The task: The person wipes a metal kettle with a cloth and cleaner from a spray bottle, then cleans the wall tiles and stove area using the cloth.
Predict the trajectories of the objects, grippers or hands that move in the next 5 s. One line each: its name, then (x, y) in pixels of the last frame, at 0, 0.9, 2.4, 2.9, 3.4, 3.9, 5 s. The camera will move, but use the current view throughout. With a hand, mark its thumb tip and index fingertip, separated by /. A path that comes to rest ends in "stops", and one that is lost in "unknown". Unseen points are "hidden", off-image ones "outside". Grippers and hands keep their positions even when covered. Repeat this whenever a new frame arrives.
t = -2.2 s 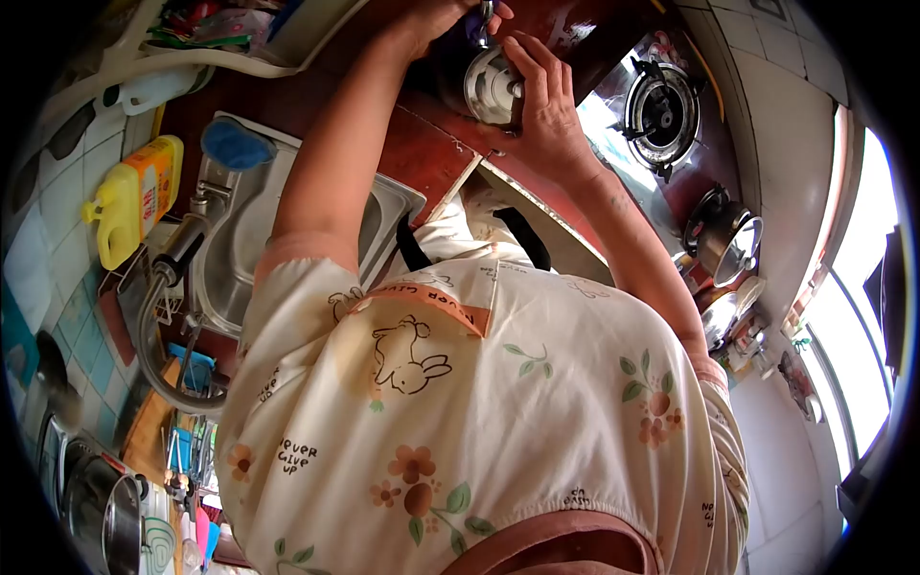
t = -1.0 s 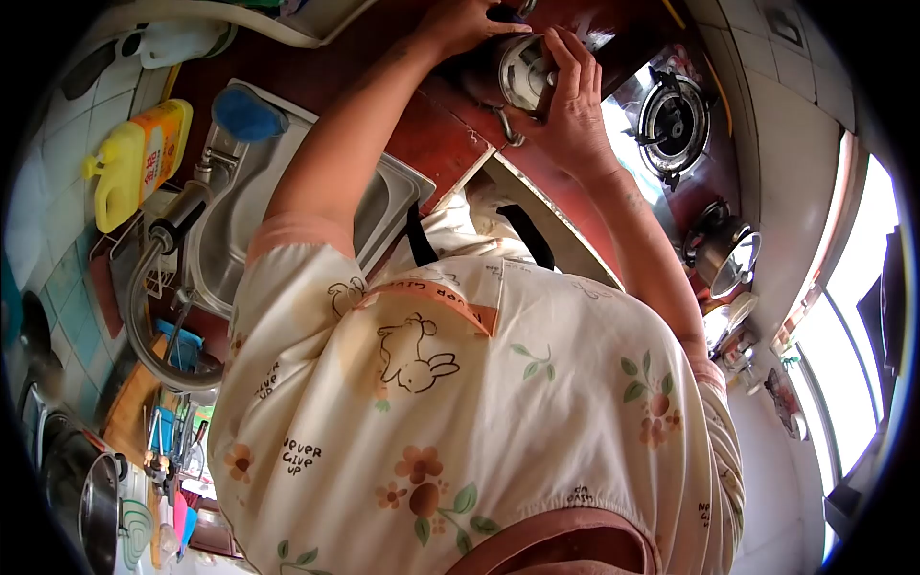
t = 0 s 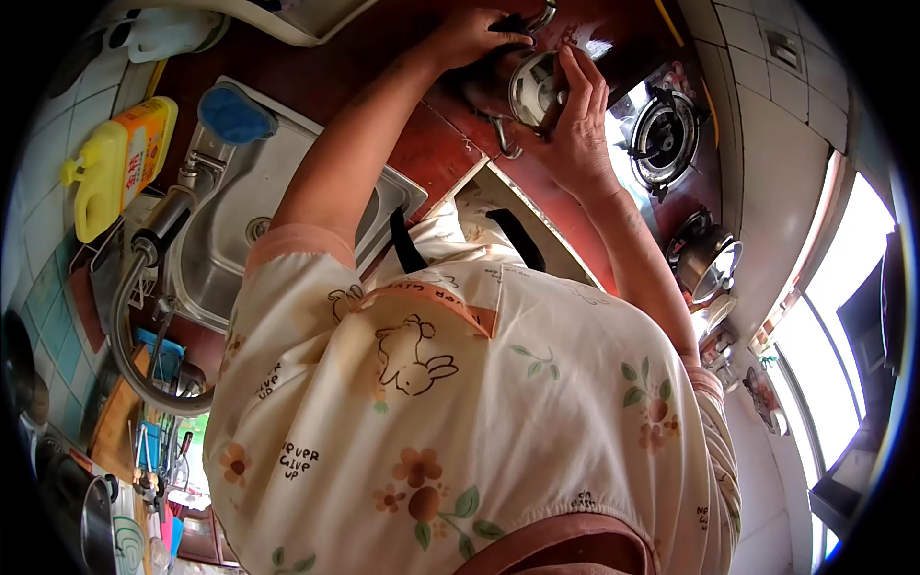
stainless steel gooseneck kettle: (526, 88) (530, 90) (598, 118) (577, 92) stops
purple cloth: (509, 27) (483, 38) (645, 149) (594, 56) (519, 25) stops
left hand: (527, 35)/(524, 18) (490, 40)/(482, 35) (580, 153)/(582, 87) (560, 122)/(585, 47) (568, 126)/(571, 48) stops
right hand: (520, 122)/(562, 49) (513, 127)/(565, 52) (635, 170)/(636, 147) (599, 76)/(601, 57) (535, 41)/(525, 19) (529, 27)/(517, 12) (520, 34)/(508, 15)

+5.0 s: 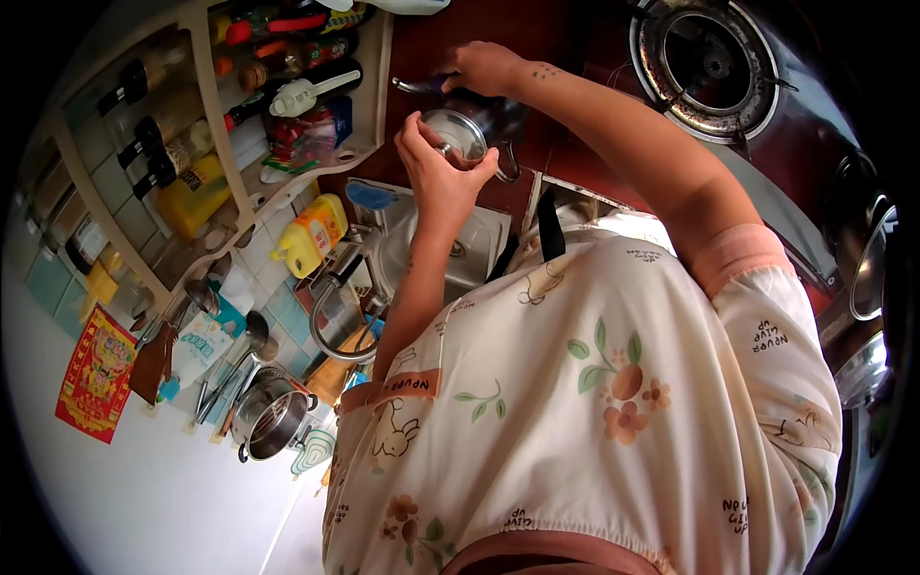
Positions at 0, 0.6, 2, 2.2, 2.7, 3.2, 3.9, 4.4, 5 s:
purple cloth: (443, 82) (441, 78) (417, 85) (434, 88) (436, 83) (427, 93) stops
right hand: (443, 87)/(435, 73) (436, 82)/(434, 70) (411, 100)/(415, 78) (429, 102)/(438, 79) (431, 95)/(441, 72) (414, 100)/(426, 78) (415, 84)/(429, 76) (420, 84)/(436, 77) (411, 89)/(428, 76)

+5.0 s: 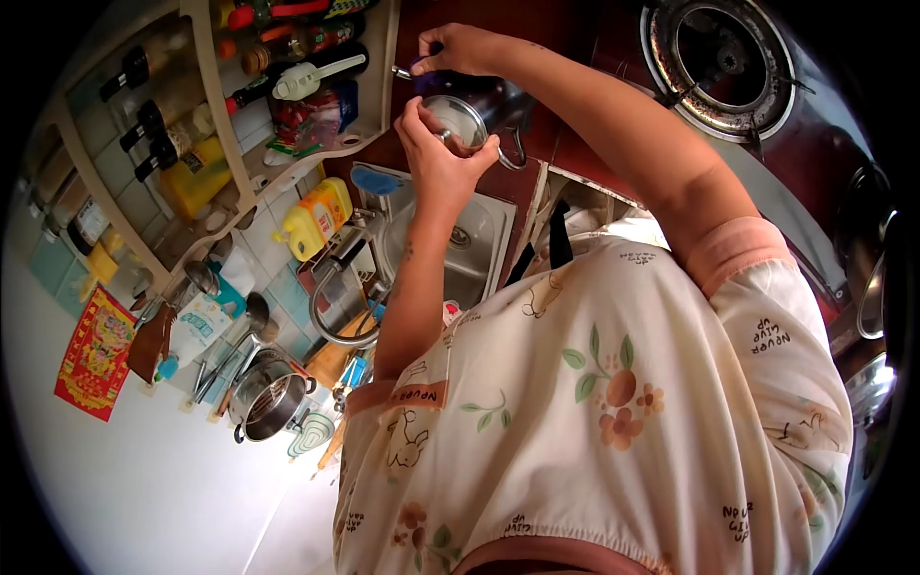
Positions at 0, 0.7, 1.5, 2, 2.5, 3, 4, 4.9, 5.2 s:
purple cloth: (430, 78) (427, 75) (423, 78) (426, 70) (432, 76) (451, 60) (442, 75) (460, 72) (446, 67)
right hand: (413, 74)/(432, 61) (424, 74)/(429, 64) (417, 77)/(421, 65) (423, 62)/(419, 54) (420, 63)/(415, 61) (443, 70)/(443, 66) (449, 67)/(444, 74) (464, 68)/(455, 69) (455, 63)/(437, 55)

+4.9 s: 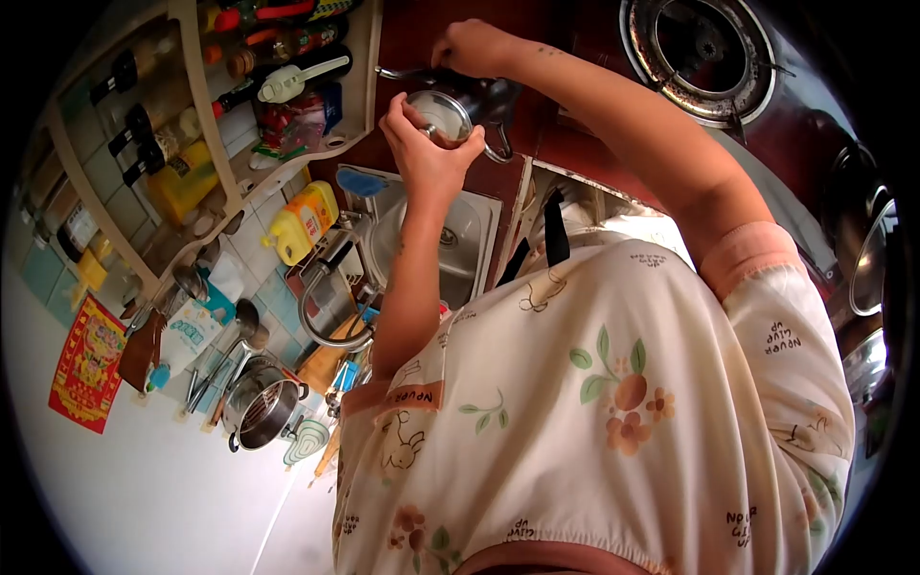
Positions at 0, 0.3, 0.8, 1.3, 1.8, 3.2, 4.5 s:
purple cloth: (443, 69) (429, 66) (422, 69) (403, 70) (399, 71) (409, 61) (415, 62)
right hand: (446, 65)/(438, 66) (438, 61)/(420, 53) (433, 65)/(413, 60) (412, 69)/(386, 66) (419, 72)/(395, 69) (397, 68)/(395, 61) (413, 69)/(412, 61)

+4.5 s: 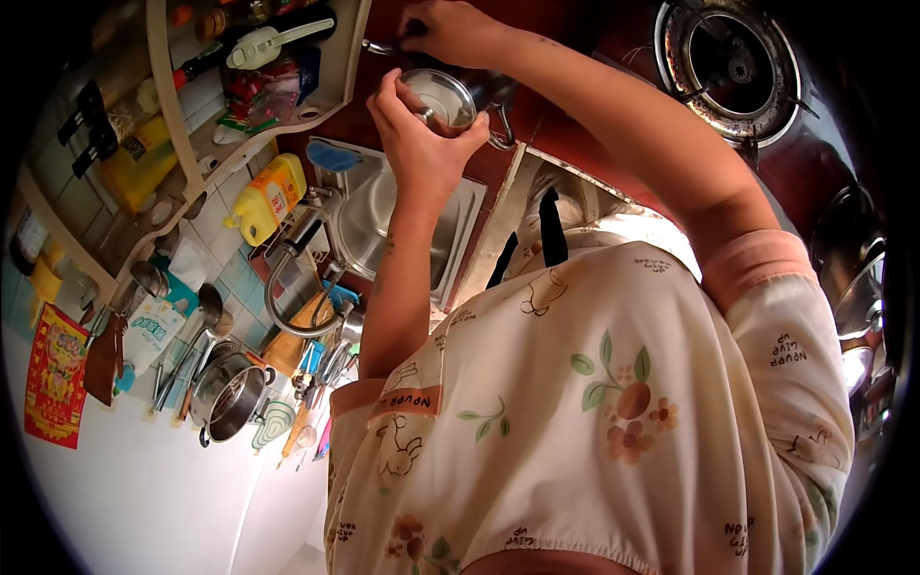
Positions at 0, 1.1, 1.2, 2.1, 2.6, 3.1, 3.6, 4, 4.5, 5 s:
stainless steel gooseneck kettle: (448, 96) (450, 93) (451, 91) (446, 98) (449, 93) (451, 93) (452, 90) (455, 87) (430, 121) (377, 164)
purple cloth: (414, 30) (424, 36) (428, 32) (488, 70) (478, 36) (440, 48) (482, 51) (506, 103) (559, 168) (324, 163)
left hand: (481, 121)/(402, 73) (482, 118)/(401, 71) (481, 116)/(401, 71) (481, 120)/(401, 73) (484, 115)/(403, 68) (484, 115)/(402, 70) (485, 113)/(402, 71) (487, 113)/(401, 72) (445, 127)/(346, 94) (322, 177)/(325, 152)
right hand: (412, 38)/(411, 29) (419, 44)/(410, 45) (425, 39)/(415, 41) (487, 84)/(477, 71) (507, 83)/(485, 60) (464, 46)/(435, 42) (501, 60)/(499, 57) (507, 118)/(513, 113) (564, 155)/(541, 137) (387, 205)/(396, 155)

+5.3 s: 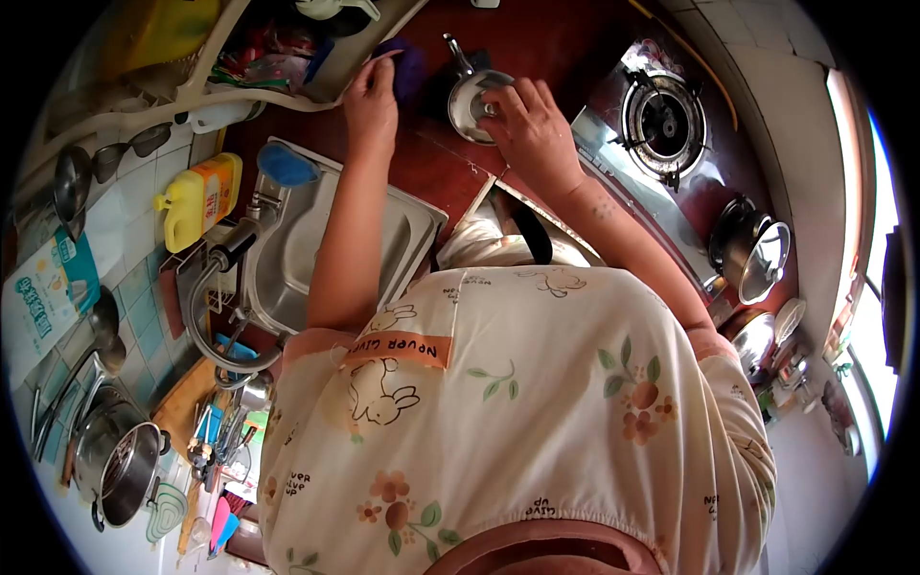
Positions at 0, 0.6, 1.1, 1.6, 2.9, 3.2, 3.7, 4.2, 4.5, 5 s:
stainless steel gooseneck kettle: (482, 105) (473, 99) (470, 103) (468, 108) (462, 118) (465, 117) (475, 123) (477, 118) (476, 109) (472, 110)
purple cloth: (401, 66) (465, 57) (456, 67) (450, 70) (424, 99) (434, 94) (462, 96) (484, 69) (448, 124) (434, 67)
left hand: (384, 56)/(399, 54) (474, 63)/(471, 48) (449, 64)/(460, 53) (447, 65)/(445, 57) (437, 120)/(434, 92) (440, 117)/(440, 94) (448, 116)/(441, 88) (480, 80)/(480, 66) (455, 157)/(448, 116) (428, 72)/(426, 53)

